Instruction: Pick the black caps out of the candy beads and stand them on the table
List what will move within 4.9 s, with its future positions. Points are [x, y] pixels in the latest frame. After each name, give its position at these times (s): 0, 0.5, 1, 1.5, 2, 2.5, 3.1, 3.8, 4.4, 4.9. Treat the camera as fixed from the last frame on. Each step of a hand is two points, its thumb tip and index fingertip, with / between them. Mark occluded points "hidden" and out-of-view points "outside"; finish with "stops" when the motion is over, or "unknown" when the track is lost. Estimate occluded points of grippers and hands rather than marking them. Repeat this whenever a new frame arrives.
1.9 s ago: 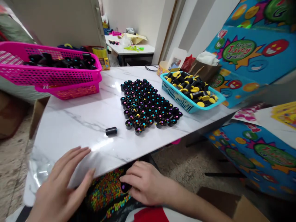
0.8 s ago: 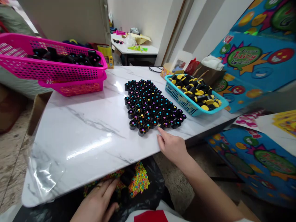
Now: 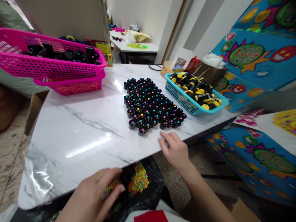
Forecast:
left hand: [120, 185]/[123, 172] [126, 142]/[124, 134] [131, 132]/[131, 125] [145, 142]/[123, 115] [149, 136]/[125, 112] [150, 135]/[126, 112] [153, 136]/[129, 111] [125, 196]/[118, 152] [120, 205]/[119, 197] unknown
right hand: [161, 139]/[160, 133] [147, 163]/[143, 163] [144, 178]/[136, 175] [173, 136]/[194, 121] [170, 129]/[187, 110] [167, 127]/[188, 109] [166, 126]/[189, 107] unknown

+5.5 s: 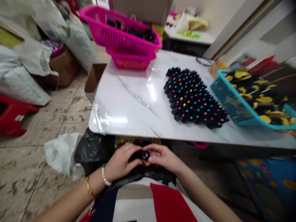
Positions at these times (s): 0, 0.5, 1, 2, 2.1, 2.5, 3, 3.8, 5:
black cap: [146, 155] [149, 158] [167, 152] [165, 77] [164, 80] hidden hidden hidden hidden
black cap: hidden hidden [151, 150] [151, 150] [151, 150] [151, 150] [150, 151] [148, 154] [156, 82]
black bag of candy beads: [129, 154] [129, 154] [132, 155] [136, 156] [137, 159] [133, 163] [132, 162] [133, 163] hidden
left hand: [139, 164]/[142, 154] [127, 153]/[129, 144] unknown
right hand: [147, 162]/[143, 153] [148, 167]/[146, 156] [168, 158]/[163, 143] [165, 79]/[163, 78] [164, 79]/[163, 78] [147, 153]/[144, 150] [146, 160]/[139, 154] [155, 159]/[148, 148] [158, 82]/[153, 78]

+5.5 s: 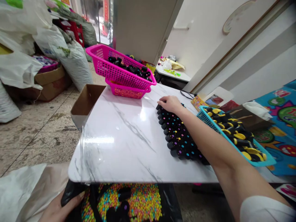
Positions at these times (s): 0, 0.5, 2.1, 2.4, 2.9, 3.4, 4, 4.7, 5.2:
black cap: [123, 210] [123, 210] [142, 202] [143, 213] [158, 96] [157, 104] stops
black cap: [124, 193] [124, 193] [124, 193] [124, 193] [124, 193] [124, 193] [124, 216] [129, 215] [133, 215]
black bag of candy beads: hidden [113, 212] [117, 212] [117, 207] hidden hidden [116, 210] [115, 214] [117, 211]
right hand: [160, 101]/[161, 102] [135, 208]/[128, 196] [146, 206]/[136, 195] outside/[135, 212] [159, 98]/[155, 95] unknown

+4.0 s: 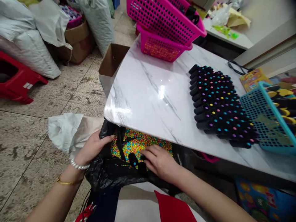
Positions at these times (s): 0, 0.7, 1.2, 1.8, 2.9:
black cap: [143, 157] [148, 157] [152, 158] [152, 158] [165, 159]
right hand: [148, 158]/[144, 151] [153, 158]/[143, 151] [153, 162]/[148, 152] [156, 161]/[150, 154] [168, 165]/[161, 153]

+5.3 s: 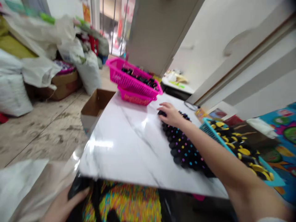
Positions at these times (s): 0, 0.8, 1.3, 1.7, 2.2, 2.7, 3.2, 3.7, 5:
black cap: [113, 216] [122, 218] [140, 204] [142, 201] [139, 206] [139, 195] [135, 193] [121, 221] [161, 114]
black bag of candy beads: [125, 202] [116, 217] [117, 219] [118, 215] [118, 214] [117, 213] [119, 212] [108, 214] [114, 206]
left hand: [88, 187]/[91, 181] [89, 197]/[88, 189] [90, 195]/[90, 184] [92, 191]/[90, 186] [93, 191]/[91, 184] [91, 191]/[89, 185] [95, 191]/[91, 185] [72, 213]/[66, 206] [70, 202]/[71, 201]
right hand: [159, 116]/[157, 112] outside/[114, 211] [146, 210]/[135, 200] [142, 205]/[139, 191] [143, 212]/[132, 201] [141, 200]/[137, 182] [137, 198]/[132, 181] outside/[115, 220] [160, 113]/[160, 112]

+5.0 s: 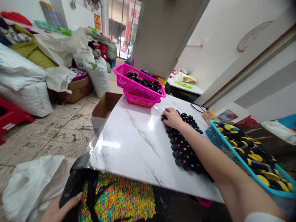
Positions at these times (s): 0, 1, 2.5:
black cap: hidden [131, 202] [126, 208]
black bag of candy beads: [118, 199] [109, 206] [109, 204]
right hand: [163, 116]/[163, 115] [134, 207]/[127, 192] [131, 209]/[122, 202]

